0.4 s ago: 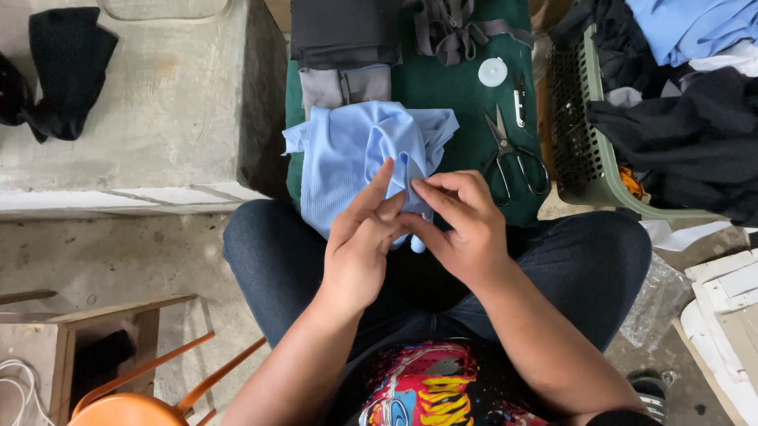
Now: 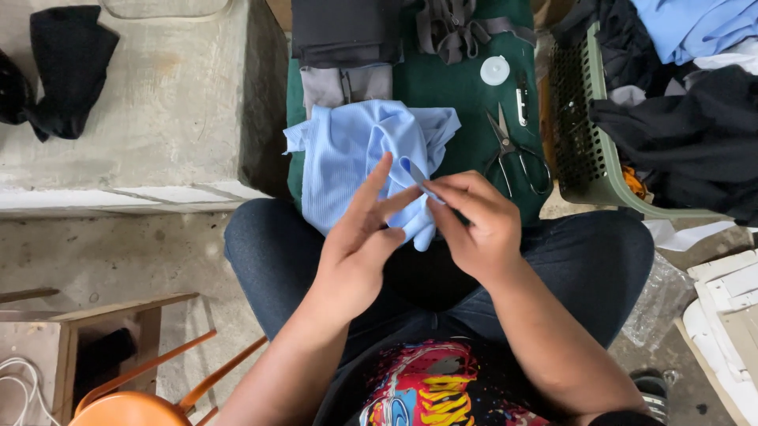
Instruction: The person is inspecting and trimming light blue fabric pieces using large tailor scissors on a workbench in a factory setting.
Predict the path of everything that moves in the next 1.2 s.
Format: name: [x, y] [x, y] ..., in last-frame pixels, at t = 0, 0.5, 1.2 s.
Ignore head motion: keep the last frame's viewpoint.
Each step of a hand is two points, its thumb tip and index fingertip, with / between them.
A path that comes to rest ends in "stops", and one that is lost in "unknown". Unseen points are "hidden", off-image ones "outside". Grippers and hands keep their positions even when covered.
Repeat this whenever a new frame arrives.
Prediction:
small light blue fabric piece: [424, 213] [439, 229] [438, 231]
left hand: [395, 233]/[384, 159] [441, 218]/[431, 206] [431, 224]/[425, 212]
right hand: [426, 199]/[422, 184] [456, 212]/[462, 204] [456, 215]/[462, 209]

